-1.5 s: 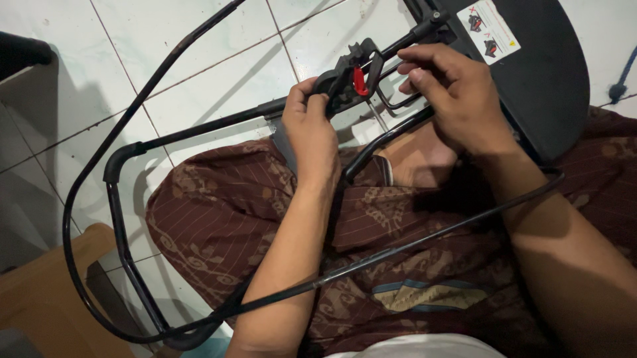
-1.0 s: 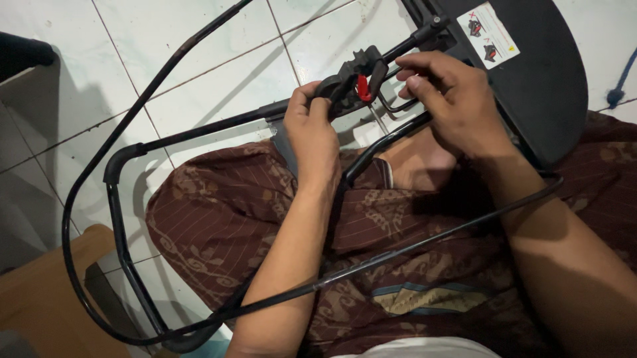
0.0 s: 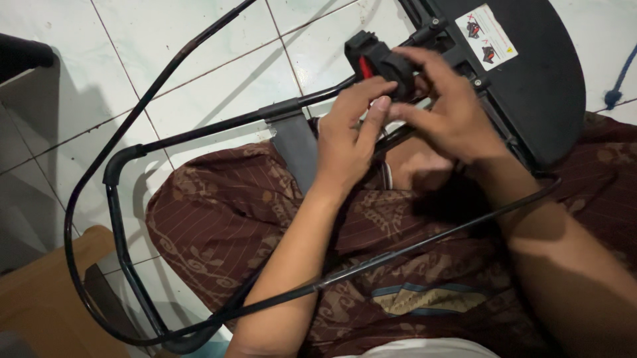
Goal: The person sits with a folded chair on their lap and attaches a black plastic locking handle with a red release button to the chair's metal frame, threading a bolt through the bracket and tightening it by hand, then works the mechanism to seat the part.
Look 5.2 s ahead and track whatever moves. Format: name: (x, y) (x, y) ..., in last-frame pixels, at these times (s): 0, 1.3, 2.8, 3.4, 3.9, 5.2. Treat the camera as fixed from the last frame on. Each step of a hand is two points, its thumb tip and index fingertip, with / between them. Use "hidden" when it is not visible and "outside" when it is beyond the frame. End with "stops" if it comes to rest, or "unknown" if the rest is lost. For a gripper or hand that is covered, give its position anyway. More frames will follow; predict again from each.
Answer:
black plastic locking handle with red button: (380, 68) (369, 90) (343, 128) (354, 129) stops
black folding chair with metal frame: (386, 143) (386, 143) (380, 157) (381, 155) stops
left hand: (387, 100)/(389, 82) (350, 106)/(349, 75) (345, 137)/(333, 117) (350, 142)/(340, 126) (345, 145)/(336, 126) (353, 143)/(351, 113)
right hand: (392, 112)/(399, 52) (390, 102)/(393, 63) (383, 127)/(384, 108) (394, 122)/(383, 100) (382, 131)/(368, 106) (374, 131)/(366, 107)

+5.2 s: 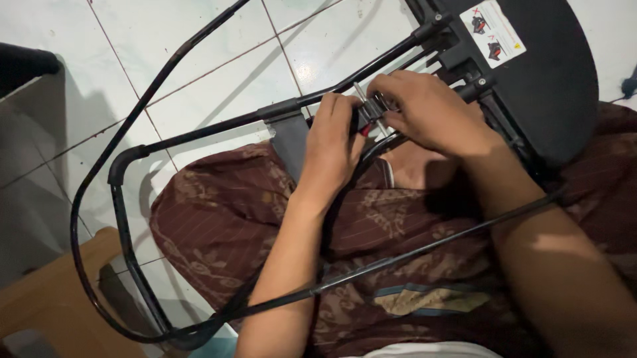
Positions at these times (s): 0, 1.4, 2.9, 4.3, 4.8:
black plastic locking handle with red button: (362, 113) (352, 116) (347, 112) (357, 95) (368, 95)
black folding chair with metal frame: (384, 144) (374, 145) (370, 143) (380, 137) (383, 142)
left hand: (361, 133)/(358, 102) (356, 134)/(347, 101) (354, 126)/(347, 89) (354, 109)/(338, 80) (344, 121)/(335, 99)
right hand: (383, 120)/(374, 95) (375, 123)/(364, 96) (360, 102)/(352, 83) (384, 93)/(373, 57) (405, 84)/(393, 55)

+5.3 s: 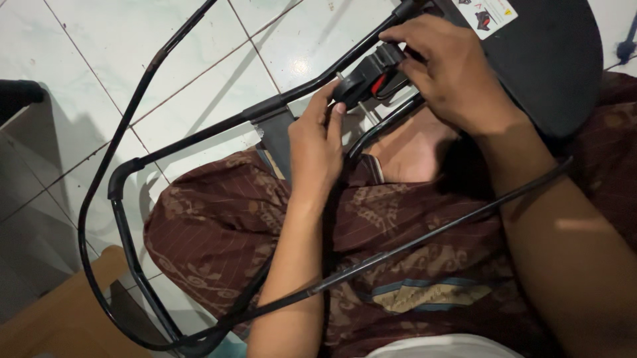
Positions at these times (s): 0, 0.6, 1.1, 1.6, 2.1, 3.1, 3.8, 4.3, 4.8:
black plastic locking handle with red button: (366, 77) (362, 74) (360, 75) (361, 75) (358, 75) (359, 77) (359, 76) (364, 77) (340, 66)
black folding chair with metal frame: (376, 132) (374, 130) (370, 131) (371, 130) (370, 130) (368, 132) (367, 132) (372, 129) (354, 118)
left hand: (340, 104)/(334, 81) (339, 100)/(334, 77) (336, 103)/(330, 79) (338, 98)/(332, 74) (335, 98)/(331, 74) (334, 107)/(328, 79) (338, 100)/(329, 80) (345, 102)/(337, 75) (305, 92)/(309, 82)
right hand: (402, 61)/(389, 35) (396, 60)/(382, 26) (393, 62)/(378, 29) (391, 83)/(371, 33) (389, 76)/(370, 29) (393, 64)/(374, 32) (394, 71)/(374, 30) (394, 75)/(372, 41) (364, 60)/(341, 26)

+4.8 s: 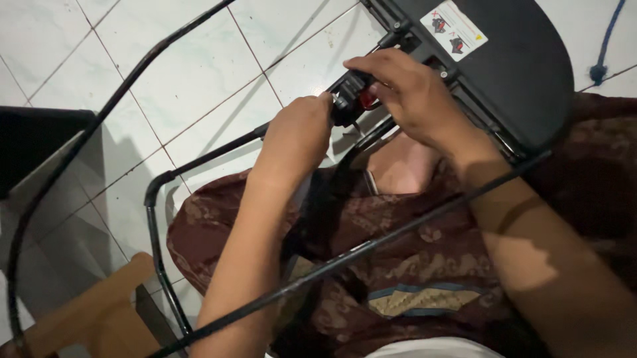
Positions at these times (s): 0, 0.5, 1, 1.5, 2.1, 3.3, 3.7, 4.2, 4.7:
black plastic locking handle with red button: (351, 96) (342, 92) (352, 97) (348, 98) (364, 95) (369, 94) (364, 97) (361, 101) (369, 96)
left hand: (321, 120)/(325, 111) (315, 125)/(309, 109) (322, 142)/(318, 118) (311, 170)/(307, 143) (321, 143)/(312, 105) (361, 121)/(353, 85) (356, 124)/(351, 86) (352, 127)/(349, 88) (358, 118)/(357, 80)
right hand: (373, 91)/(351, 63) (363, 86)/(349, 52) (376, 95)/(375, 69) (366, 91)/(360, 64) (388, 87)/(380, 59) (399, 115)/(401, 99) (388, 118)/(398, 105) (390, 118)/(396, 107) (386, 122)/(399, 106)

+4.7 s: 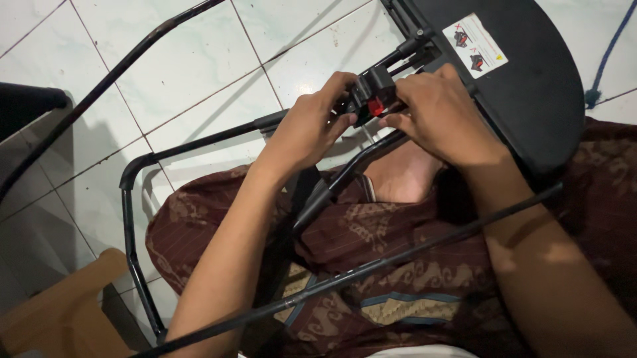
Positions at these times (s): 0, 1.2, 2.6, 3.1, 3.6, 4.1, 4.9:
left hand: (356, 117)/(357, 77) (367, 116)/(355, 82) (372, 112)/(352, 90) (374, 117)/(362, 86) (370, 118)/(365, 86) (371, 120)/(362, 80) (378, 96)/(363, 72)
right hand: (382, 123)/(397, 108) (385, 123)/(396, 88) (386, 111)/(396, 104) (387, 110)/(397, 68) (376, 121)/(380, 71) (377, 115)/(371, 73) (388, 92)/(393, 68)

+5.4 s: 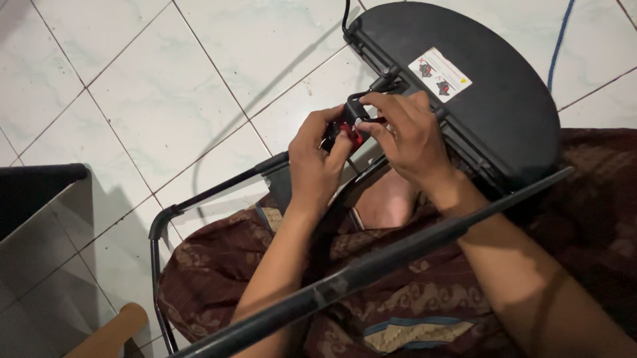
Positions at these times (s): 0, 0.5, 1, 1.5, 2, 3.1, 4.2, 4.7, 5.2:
black plastic locking handle with red button: (346, 121) (347, 126) (353, 127) (351, 131) (355, 141) (357, 145) stops
black folding chair with metal frame: (362, 176) (363, 176) (364, 176) (364, 176) (364, 179) (369, 187) stops
left hand: (345, 131)/(341, 110) (350, 131)/(342, 113) (357, 132)/(346, 113) (359, 130)/(361, 110) (358, 147)/(350, 122) (364, 151)/(341, 125) (363, 152)/(358, 128) stops
right hand: (361, 125)/(364, 100) (364, 132)/(367, 99) (363, 146)/(361, 101) (366, 135)/(358, 101) (372, 120)/(374, 103) (381, 135)/(368, 116) (381, 154)/(373, 132) (386, 136)/(377, 120) (385, 142)/(374, 124)

